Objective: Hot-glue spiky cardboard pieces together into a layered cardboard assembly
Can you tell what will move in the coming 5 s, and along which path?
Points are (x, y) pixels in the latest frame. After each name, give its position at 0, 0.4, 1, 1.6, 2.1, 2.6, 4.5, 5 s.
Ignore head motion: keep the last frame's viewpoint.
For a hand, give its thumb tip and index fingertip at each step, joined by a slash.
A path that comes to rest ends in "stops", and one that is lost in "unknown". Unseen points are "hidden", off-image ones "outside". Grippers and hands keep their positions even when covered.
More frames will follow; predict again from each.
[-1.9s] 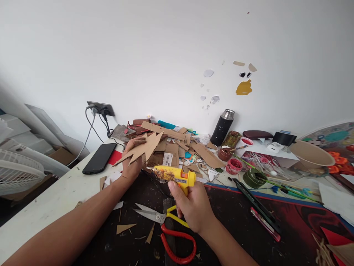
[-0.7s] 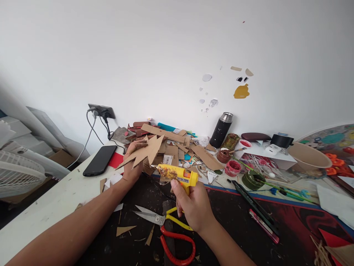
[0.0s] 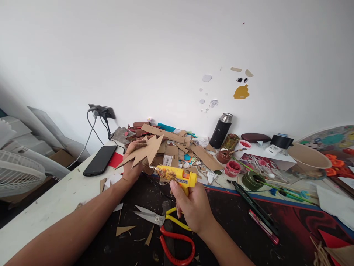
spiky cardboard cutout: (147, 150) (147, 150) (138, 143) (147, 149) (149, 151) (153, 152) hidden (162, 168)
yellow hot glue gun: (178, 177) (177, 177) (155, 201) (147, 205) (144, 214) stops
left hand: (146, 148)/(145, 147) (145, 146)/(145, 147) (137, 141)/(138, 142) (145, 150)/(146, 142) (146, 149)/(150, 143) (147, 147)/(152, 145) unknown
right hand: (169, 180)/(174, 197) (168, 180)/(174, 198) (155, 211)/(160, 204) (145, 221)/(152, 204) (167, 177)/(166, 189) (167, 177)/(168, 190) (172, 175)/(174, 188) (183, 169)/(172, 189)

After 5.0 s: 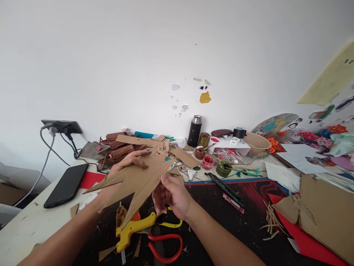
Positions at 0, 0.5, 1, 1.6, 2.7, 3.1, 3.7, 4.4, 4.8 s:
spiky cardboard cutout: (143, 176) (168, 158) (174, 155) stops
left hand: (141, 169)/(143, 171) (144, 157)/(143, 169) (151, 164)/(147, 182) (153, 174)/(142, 186) (154, 174)/(139, 184) (155, 177)/(138, 185) (155, 178)/(138, 186) (153, 171)/(137, 185) (152, 167)/(143, 181)
right hand: (162, 172)/(155, 193) (175, 158)/(179, 177) (180, 156)/(183, 173) stops

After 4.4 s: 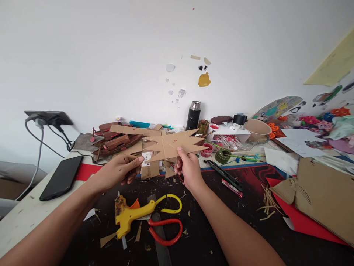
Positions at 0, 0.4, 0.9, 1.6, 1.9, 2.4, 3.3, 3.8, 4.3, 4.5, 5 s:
left hand: (149, 161)/(134, 175) (147, 157)/(140, 171) (148, 161)/(137, 174) (141, 155)/(125, 170) (149, 157)/(137, 174) (150, 162)/(136, 174) (150, 170)/(144, 176) (150, 165)/(141, 175) (142, 164)/(144, 167) (141, 165)/(145, 167) (148, 161)/(144, 175)

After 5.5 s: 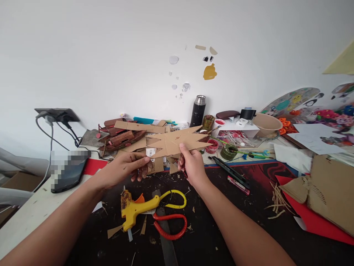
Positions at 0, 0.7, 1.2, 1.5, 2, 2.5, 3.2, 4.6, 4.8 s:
spiky cardboard cutout: (175, 141) (177, 140) (174, 144) (171, 146) (168, 150) (167, 150) (165, 150) (152, 156) (152, 154)
left hand: (155, 158)/(146, 173) (147, 152)/(146, 160) (151, 161)/(147, 165) (149, 159)/(149, 159) (146, 161)/(148, 163) (147, 163)/(148, 167) (154, 176)/(161, 176) (150, 164)/(150, 159) (151, 161)/(151, 157)
right hand: (178, 141)/(182, 161) (181, 140)/(184, 159) (178, 143)/(183, 161) (175, 143)/(183, 160) (172, 144)/(177, 158) (172, 144)/(177, 159) (169, 147)/(174, 161) (159, 155)/(165, 167) (159, 155)/(166, 167)

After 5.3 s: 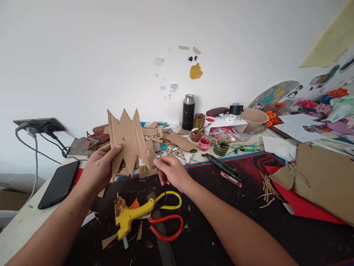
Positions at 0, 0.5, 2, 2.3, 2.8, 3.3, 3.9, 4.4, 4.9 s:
spiky cardboard cutout: (128, 141) (131, 143) (131, 141) (131, 140) (123, 138) (133, 142) (136, 145) (137, 146) (139, 146)
left hand: (128, 144)/(126, 145) (130, 145)/(128, 147) (130, 145)/(128, 148) (129, 144)/(127, 148) (124, 142)/(121, 143) (130, 145)/(131, 146) (134, 147)/(133, 148) (135, 148)/(134, 150) (136, 148)/(136, 149)
right hand: (150, 158)/(155, 168) (152, 160)/(158, 168) (148, 162)/(155, 169) (146, 167)/(153, 171) (149, 165)/(155, 169) (155, 155)/(167, 167) (154, 158)/(160, 165) (152, 161)/(158, 164) (152, 159)/(159, 167)

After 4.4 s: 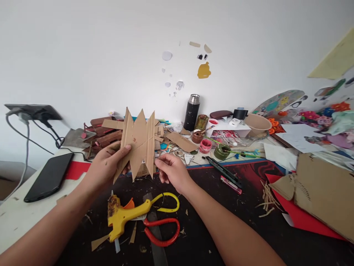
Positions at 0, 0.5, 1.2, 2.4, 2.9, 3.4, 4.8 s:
spiky cardboard cutout: (138, 143) (141, 143) (140, 142) (145, 146) (171, 142) (174, 142) (175, 142)
left hand: (136, 145)/(135, 147) (138, 146)/(136, 146) (137, 146)/(135, 147) (142, 150)/(142, 149) (141, 150)/(150, 158) (162, 171)/(157, 185) (158, 173)/(151, 174)
right hand: (153, 160)/(158, 164) (153, 159)/(160, 167) (157, 155)/(165, 167) (157, 155)/(159, 167) (175, 139)/(178, 155) (174, 140)/(177, 157) (171, 143)/(174, 159)

